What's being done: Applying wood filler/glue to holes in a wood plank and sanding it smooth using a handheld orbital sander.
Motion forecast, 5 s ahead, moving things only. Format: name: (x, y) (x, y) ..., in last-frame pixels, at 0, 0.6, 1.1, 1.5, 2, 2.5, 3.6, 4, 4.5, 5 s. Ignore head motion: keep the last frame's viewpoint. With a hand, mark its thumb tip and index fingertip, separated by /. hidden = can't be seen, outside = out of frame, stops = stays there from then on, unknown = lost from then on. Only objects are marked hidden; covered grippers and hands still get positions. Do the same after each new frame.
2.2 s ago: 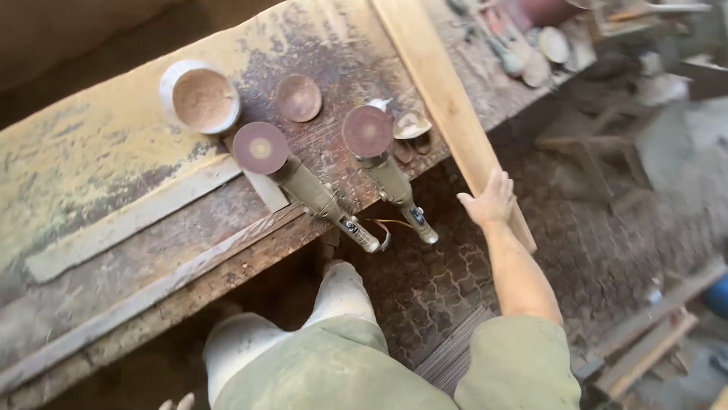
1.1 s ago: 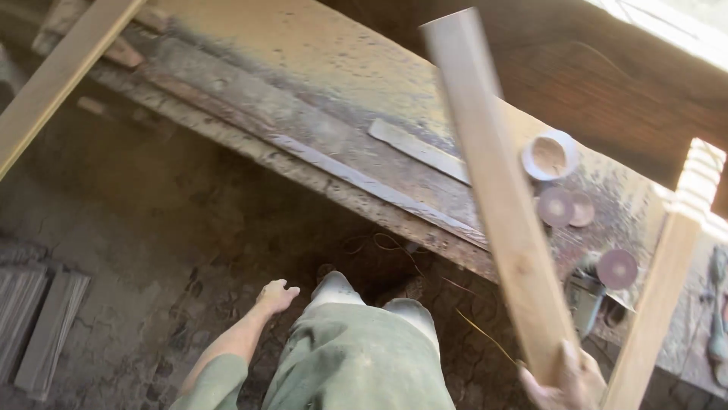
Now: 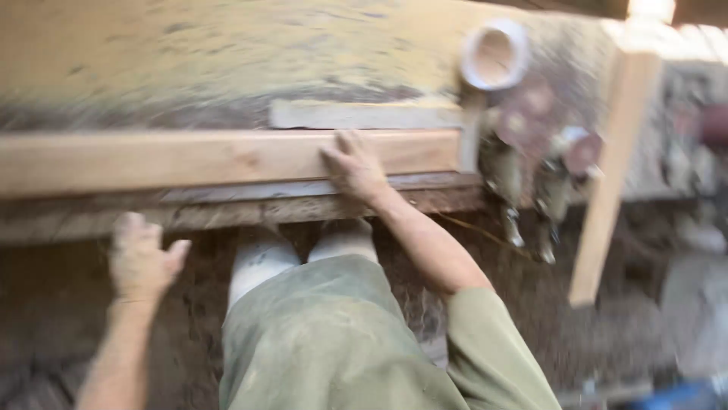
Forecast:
long light wooden plank: (222, 159) (197, 155) (214, 154) (271, 157) stops
small white glue bottle with nozzle: (578, 142) (578, 142) (578, 142) (578, 142) (578, 142) (584, 142) (281, 215) (253, 192) stops
left hand: (183, 244)/(154, 235) (136, 178)/(134, 146) (175, 178)/(160, 146) (308, 197)/(291, 176) (374, 213)/(361, 196) (421, 199)/(401, 191) (286, 214)/(271, 210) (248, 191)/(240, 198) (250, 191)/(242, 198) (249, 193)/(247, 204)
right hand: (324, 165)/(319, 148) (321, 174)/(330, 134) (332, 171)/(351, 146) (562, 146)/(576, 137) (672, 152)/(680, 145) (611, 141)/(609, 138) (496, 52)/(492, 49) (511, 42)/(511, 39) (505, 53)/(505, 48) (503, 60)/(505, 59)

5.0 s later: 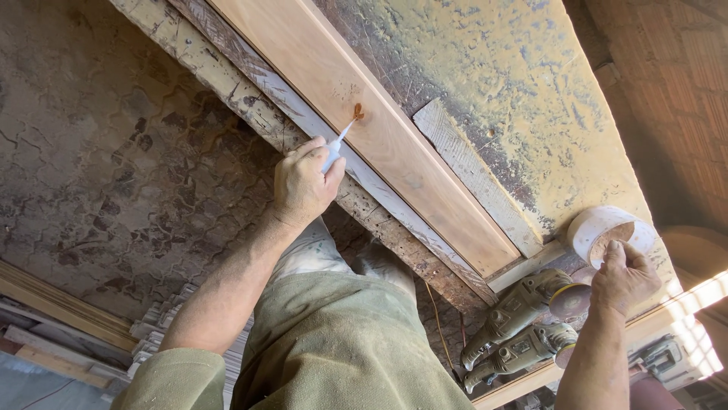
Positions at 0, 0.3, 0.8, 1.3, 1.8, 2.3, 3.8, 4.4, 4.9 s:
small white glue bottle with nozzle: (332, 153) (327, 125) (313, 140) (322, 141) (322, 163) (457, 239) (286, 83) (311, 133) (355, 227)
loose round sanding disc: (584, 276) (584, 276) (584, 276) (584, 276) (584, 276) (584, 276) (474, 233) stops
left hand: (335, 157)/(323, 165) (331, 132)/(320, 131) (316, 143)/(306, 146) (324, 143)/(318, 151) (346, 182)/(349, 166) (481, 274)/(502, 252) (305, 103)/(314, 60) (308, 154)/(335, 116) (363, 255)/(377, 242)
right hand: (616, 244)/(617, 244) (618, 244)/(619, 241) (578, 226)/(581, 223) (479, 207)/(485, 202) (410, 199)/(424, 182) (587, 383)/(602, 379) (436, 236)/(476, 215) (454, 253)/(461, 224) (466, 241)/(471, 223)

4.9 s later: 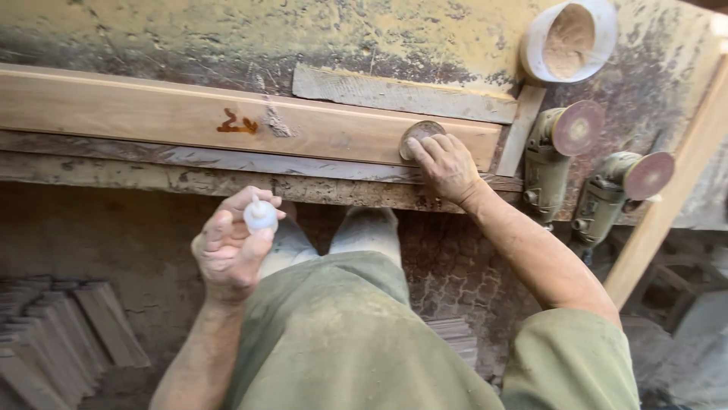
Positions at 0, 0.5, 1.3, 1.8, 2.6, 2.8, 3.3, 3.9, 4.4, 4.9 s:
small white glue bottle with nozzle: (260, 215) (213, 210) (99, 132) (126, 160) (198, 151) (196, 164) (219, 157) (197, 166) (94, 185) (55, 184)
loose round sanding disc: (423, 142) (422, 132) (219, 127) (194, 115) (356, 144) (355, 143) (355, 141) (350, 136) (249, 134) (236, 133)
left hand: (267, 232)/(223, 216) (225, 225)/(180, 205) (116, 158)/(57, 118) (140, 178)/(110, 147) (209, 152)/(194, 164) (206, 162)/(193, 174) (227, 156)/(215, 176) (207, 167)/(202, 174) (104, 189)/(96, 180) (67, 181)/(59, 178)
right hand: (418, 157)/(409, 139) (412, 146)/(409, 128) (243, 126)/(235, 132) (197, 138)/(178, 120) (345, 161)/(339, 143) (342, 162)/(338, 142) (342, 161)/(337, 141) (338, 154)/(334, 132) (251, 155)/(229, 138) (235, 152)/(221, 146)

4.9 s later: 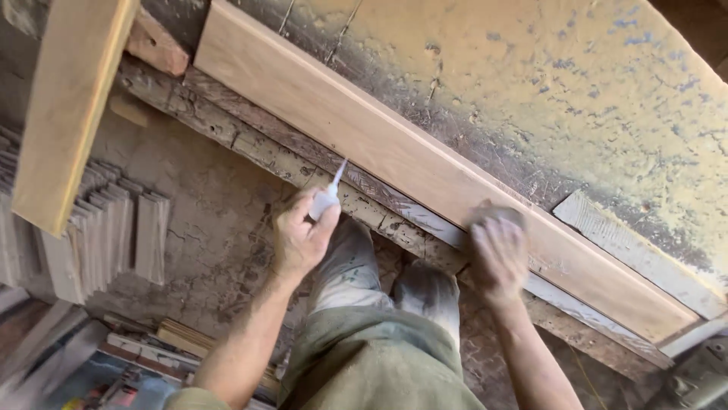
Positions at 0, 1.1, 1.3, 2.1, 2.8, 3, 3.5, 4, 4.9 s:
small white glue bottle with nozzle: (324, 202) (271, 190) (250, 195) (274, 181) (306, 183) (314, 176) (509, 284) (644, 345) (685, 355)
loose round sanding disc: (496, 225) (379, 155) (360, 160) (356, 158) (410, 178) (389, 164) (593, 301) (620, 372) outside
left hand: (337, 205)/(329, 197) (284, 197)/(277, 186) (264, 198)/(252, 187) (284, 188)/(276, 181) (319, 186)/(308, 181) (318, 185)/(315, 169) (508, 291)/(517, 275) (650, 352)/(647, 338) (688, 362)/(681, 354)
right hand: (487, 243)/(472, 228) (345, 178)/(349, 155) (349, 181)/(332, 163) (332, 183)/(320, 169) (390, 203)/(375, 180) (370, 189)/(364, 161) (587, 307)/(593, 294) (648, 399)/(641, 377) outside

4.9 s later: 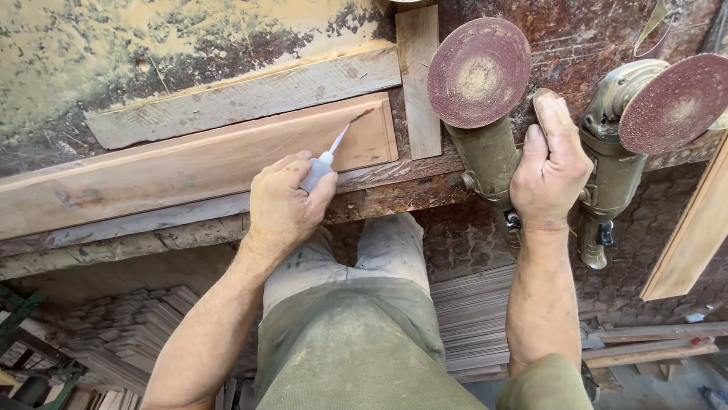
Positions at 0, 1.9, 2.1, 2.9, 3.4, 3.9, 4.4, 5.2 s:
small white glue bottle with nozzle: (318, 171) (307, 202) (287, 208) (265, 223) (277, 231) (259, 219) (238, 167) (244, 162)
loose round sanding disc: (546, 108) hidden (478, 142) (535, 118) (531, 136) (402, 185) (383, 173) (347, 169)
left hand: (329, 175)/(317, 173) (324, 205)/(301, 213) (303, 211)/(277, 227) (278, 229)/(267, 221) (292, 233)/(278, 233) (279, 228)/(258, 222) (254, 177)/(239, 160) (256, 173)/(234, 169)

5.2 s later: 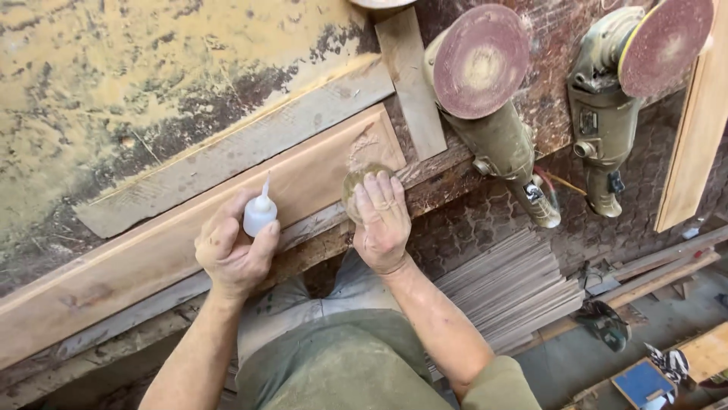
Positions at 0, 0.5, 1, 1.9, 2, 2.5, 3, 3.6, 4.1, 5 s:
small white glue bottle with nozzle: (260, 213) (263, 210) (260, 218) (362, 219) (363, 217) (369, 205) (365, 205) (351, 196) (337, 200) (347, 225)
loose round sanding disc: (370, 191) (362, 139) (346, 204) (411, 208) stops
left hand: (275, 220)/(252, 223) (273, 223)/(238, 217) (278, 223)/(260, 215) (376, 222)/(354, 229) (377, 219)/(356, 229) (383, 204)/(362, 215) (377, 207)/(359, 215) (365, 195)/(348, 211) (352, 196)/(337, 208) (361, 227)/(343, 238)
right hand: (358, 198)/(354, 182) (351, 162)/(341, 145) (346, 201)/(338, 194) (407, 219)/(384, 208) stops

